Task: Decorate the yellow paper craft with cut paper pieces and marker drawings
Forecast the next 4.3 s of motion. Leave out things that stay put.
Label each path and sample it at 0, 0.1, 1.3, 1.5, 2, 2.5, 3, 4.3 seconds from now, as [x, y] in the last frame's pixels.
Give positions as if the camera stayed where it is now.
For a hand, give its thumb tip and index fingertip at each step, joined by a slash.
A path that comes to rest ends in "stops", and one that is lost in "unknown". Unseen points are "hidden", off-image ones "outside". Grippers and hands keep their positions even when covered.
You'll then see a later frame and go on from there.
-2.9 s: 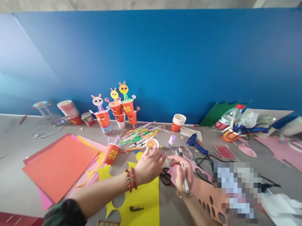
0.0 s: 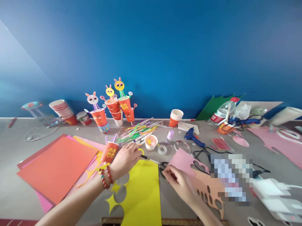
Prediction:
black and white marker pen: [152, 160] [152, 152] [156, 153] stops
black pen cap: [144, 157] [147, 151] [150, 148] stops
pink paper piece with cut edges: [184, 163] [184, 163] [184, 163] [184, 163] [184, 163] [187, 169] [186, 174] [140, 166]
left hand: [142, 155]/[142, 156] [144, 151]/[145, 150] [143, 170]/[144, 162] [143, 168]/[143, 161] [146, 174]/[149, 165] [149, 192]/[153, 184] [149, 189]/[152, 183] [140, 160]/[141, 163]
right hand: [163, 171]/[165, 177] [163, 176]/[166, 182] [168, 171]/[166, 168] [171, 172]/[167, 167] [169, 166]/[169, 165] [196, 160]/[196, 152] [193, 160]/[194, 161] [166, 183]/[161, 164]

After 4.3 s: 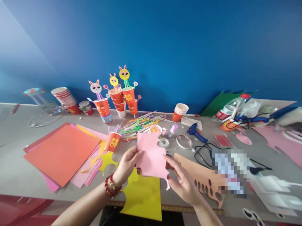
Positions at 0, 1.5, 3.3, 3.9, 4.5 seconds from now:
black-handled scissors: [168, 158] [168, 158] [179, 158] [167, 152] [154, 161]
pink paper piece with cut edges: [152, 156] [149, 173] [149, 171] [149, 163] [133, 158]
left hand: [144, 151]/[144, 154] [143, 160]/[146, 155] [134, 169]/[141, 153] [136, 152]/[136, 143] [139, 158]/[143, 155]
right hand: [168, 174]/[164, 157] [159, 167]/[161, 175] [181, 159]/[178, 154] [165, 156]/[169, 152] [154, 163]/[160, 165]

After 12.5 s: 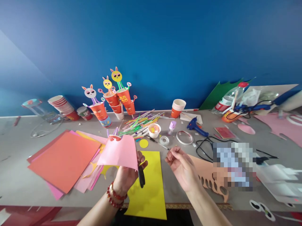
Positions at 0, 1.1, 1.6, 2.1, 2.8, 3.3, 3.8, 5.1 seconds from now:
black-handled scissors: [141, 174] [152, 169] [163, 159] [173, 157] [157, 174] [158, 172] [157, 171] [158, 173]
pink paper piece with cut edges: [120, 153] [130, 150] [154, 136] [143, 135] [143, 145] [144, 143] [145, 142] [143, 147]
left hand: [137, 155]/[137, 158] [130, 149]/[133, 150] [144, 151]/[143, 150] [142, 151]/[145, 154] [145, 154]/[148, 157] [146, 153]/[149, 157] [147, 153]/[150, 156] [145, 154]/[147, 158]
right hand: [172, 152]/[173, 154] [152, 173]/[151, 172] [154, 156]/[161, 153] [166, 160]/[168, 161] [155, 180]/[157, 184] [155, 176]/[157, 182] [153, 176]/[157, 181] [155, 180]/[163, 182]

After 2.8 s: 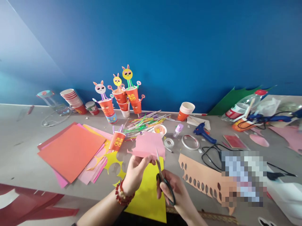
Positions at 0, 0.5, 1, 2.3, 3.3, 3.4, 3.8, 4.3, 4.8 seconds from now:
pink paper piece with cut edges: [149, 145] [150, 143] [151, 143] [148, 147] [151, 151] [151, 150] [154, 153] [156, 154] [157, 155]
left hand: [151, 154]/[152, 158] [152, 154]/[154, 157] [152, 153]/[155, 157] [150, 154]/[152, 158] [150, 155]/[150, 160] [150, 157]/[151, 163] [152, 158]/[153, 166] [151, 158]/[150, 166] [149, 159]/[149, 165]
right hand: [159, 181]/[160, 186] [159, 178]/[160, 184] [158, 178]/[161, 183] [159, 182]/[166, 185] [158, 185]/[169, 187] [158, 185]/[168, 187] [160, 186]/[166, 187] [161, 187]/[168, 189] [160, 187]/[171, 189]

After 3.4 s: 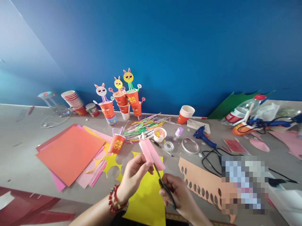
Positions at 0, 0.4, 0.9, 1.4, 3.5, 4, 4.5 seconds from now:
pink paper piece with cut edges: [151, 154] [154, 156] [156, 157] [157, 159] [168, 174] [168, 174] [167, 172]

